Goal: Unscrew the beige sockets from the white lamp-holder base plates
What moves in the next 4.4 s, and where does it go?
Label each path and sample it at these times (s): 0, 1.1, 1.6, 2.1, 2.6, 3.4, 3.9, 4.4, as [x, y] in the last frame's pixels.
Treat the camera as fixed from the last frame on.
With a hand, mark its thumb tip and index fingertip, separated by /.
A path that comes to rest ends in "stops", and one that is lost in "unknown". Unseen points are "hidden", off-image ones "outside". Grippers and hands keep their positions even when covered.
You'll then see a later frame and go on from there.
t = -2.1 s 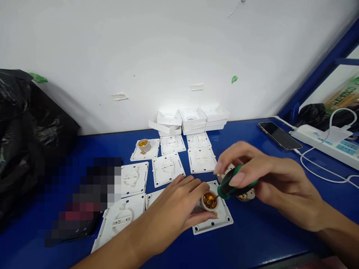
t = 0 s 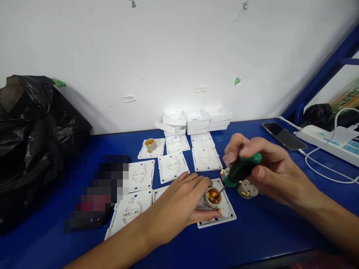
green and black screwdriver: [237, 172] [239, 173] [241, 180] [237, 172] [232, 176] [230, 183] [214, 173] [227, 178]
beige socket with brass insert: [212, 197] [212, 198] [212, 203] stops
white square base plate: [215, 204] [215, 205] [217, 210] stops
left hand: [223, 219]/[213, 196] [219, 211]/[212, 198] [221, 217]/[209, 207] [223, 219]/[213, 203] [222, 218]/[213, 203] [222, 218]/[210, 206] [220, 217]/[216, 200] [222, 218]/[211, 204]
right hand: [256, 175]/[243, 158] [259, 175]/[246, 163] [258, 197]/[246, 173] [244, 180]/[238, 158] [239, 186]/[233, 163] [237, 192]/[225, 174] [216, 183]/[202, 159] [224, 195]/[225, 164]

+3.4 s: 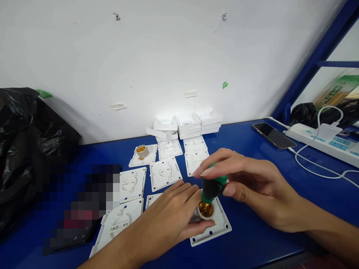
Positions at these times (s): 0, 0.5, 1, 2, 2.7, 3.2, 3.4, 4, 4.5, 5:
green and black screwdriver: [211, 188] [195, 179] [210, 183] [213, 184] [210, 181] [211, 177] [210, 177] [230, 145] [241, 135] [250, 133]
beige socket with brass insert: [205, 210] [204, 209] [205, 209] [205, 209] [204, 209] [205, 207] [205, 208] [203, 204] [237, 215] [252, 206]
white square base plate: [209, 217] [208, 217] [209, 218] [209, 219] [210, 218] [210, 218] [211, 219] [213, 202] stops
left hand: [214, 224]/[202, 212] [213, 223]/[208, 205] [214, 224]/[203, 210] [217, 224]/[202, 210] [213, 224]/[202, 210] [216, 222]/[206, 207] [216, 222]/[206, 208] [211, 217]/[206, 200] [257, 238]/[244, 211] [262, 222]/[259, 197]
right hand: [220, 196]/[203, 180] [199, 189]/[180, 166] [210, 200]/[204, 169] [212, 199]/[207, 166] [214, 193]/[203, 162] [216, 176]/[204, 153] [216, 179]/[201, 158] [239, 134]/[234, 116] [247, 120]/[241, 111] [252, 118]/[246, 109]

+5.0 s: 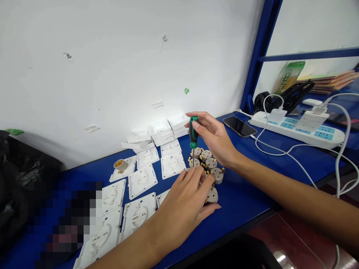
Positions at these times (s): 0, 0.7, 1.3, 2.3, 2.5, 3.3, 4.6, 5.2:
green and black screwdriver: [194, 136] [194, 136] [195, 135] [195, 137] [194, 137] [195, 136] [199, 129] [202, 127]
beige socket with brass insert: [211, 195] [211, 193] [215, 192] [213, 191] [213, 191] [211, 186] [206, 178] [210, 183]
left hand: [220, 207]/[216, 186] [217, 204]/[220, 184] [220, 200]/[222, 186] [215, 203]/[213, 189] [215, 201]/[213, 191] [212, 193]/[211, 185] [201, 178]/[191, 148] [196, 176]/[206, 155]
right hand: [192, 124]/[186, 117] [192, 123]/[186, 117] [193, 122]/[188, 116] [193, 124]/[187, 118] [192, 124]/[187, 118] [193, 123]/[188, 118] [199, 117]/[195, 111] [201, 116]/[197, 108]

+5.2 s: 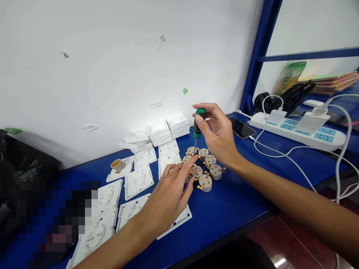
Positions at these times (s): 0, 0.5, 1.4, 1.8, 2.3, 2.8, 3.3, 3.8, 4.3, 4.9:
green and black screwdriver: [198, 128] [195, 129] [159, 164] [157, 174] [162, 161] [165, 155] [165, 158] stops
white base plate with beige socket: [120, 168] [120, 168] [118, 171] [103, 162] [119, 177] [160, 235] [154, 237] stops
white square base plate: [145, 157] [145, 157] [145, 157] [145, 157] [145, 157] [145, 157] [140, 160] [119, 170] [113, 174] [113, 174]
white square base plate: [139, 182] [139, 182] [139, 182] [139, 182] [139, 182] [139, 182] [139, 182] [139, 182] [140, 178] [126, 167]
white square base plate: [133, 214] [133, 214] [133, 214] [133, 214] [133, 214] [133, 214] [133, 214] [133, 214] [133, 214] [132, 223]
left hand: [192, 178]/[202, 156] [165, 177]/[166, 181] [120, 167]/[120, 161] [106, 158]/[101, 152] [131, 169]/[126, 162] [188, 246]/[182, 203] [135, 168]/[140, 168] [122, 169]/[121, 170] [145, 171]/[146, 169] [145, 208]/[144, 186]
right hand: [196, 117]/[192, 108] [195, 117]/[193, 107] [155, 153]/[154, 144] [153, 167]/[150, 156] [161, 151]/[162, 140] [163, 148]/[162, 139] [163, 150]/[160, 141] [163, 151]/[160, 143] [162, 152]/[159, 145] [161, 153]/[156, 147]

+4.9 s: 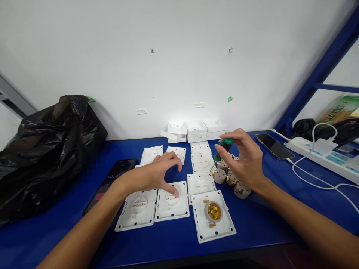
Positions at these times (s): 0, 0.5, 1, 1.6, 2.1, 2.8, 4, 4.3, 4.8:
green and black screwdriver: [221, 152] [220, 152] [221, 153] [224, 152] [226, 151] [225, 153] [226, 150] [225, 149] [229, 146]
white base plate with beige socket: [213, 214] [213, 214] [213, 214] [213, 214] [213, 214] [213, 214] [212, 202] [206, 190] [213, 187]
white square base plate: [201, 185] [201, 185] [202, 185] [197, 187] [200, 191] [178, 197] [166, 184] stops
white square base plate: [172, 200] [174, 174] [172, 165] stops
left hand: [183, 192]/[181, 173] [181, 169]/[178, 166] [197, 184]/[198, 180] [196, 218]/[198, 196] [220, 208]/[203, 199] [187, 191]/[181, 198] [203, 213]/[210, 192] [200, 196]/[202, 182] [209, 195]/[212, 180]
right hand: [218, 147]/[219, 140] [218, 147]/[219, 141] [218, 148]/[220, 141] [221, 146]/[224, 139] [222, 146]/[225, 139] [219, 148]/[221, 142] [220, 145]/[221, 139] [221, 142]/[218, 136] [226, 139]/[223, 131]

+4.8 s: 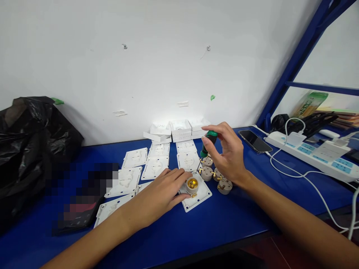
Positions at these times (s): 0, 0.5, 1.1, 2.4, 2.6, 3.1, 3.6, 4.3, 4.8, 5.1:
green and black screwdriver: [206, 146] [207, 145] [208, 147] [195, 164] [194, 166] [185, 166] [189, 163] stops
white base plate with beige socket: [194, 188] [195, 189] [188, 191] [185, 193] stops
left hand: [192, 196]/[196, 181] [192, 194]/[201, 179] [188, 200]/[193, 179] [194, 202]/[194, 186] [193, 202]/[195, 186] [193, 201]/[194, 189] stops
right hand: [204, 139]/[200, 131] [207, 137]/[205, 127] [210, 136]/[210, 129] [190, 166]/[193, 151] [189, 165]/[194, 152] [191, 167]/[181, 157] [196, 159]/[189, 154] [198, 152]/[187, 153] stops

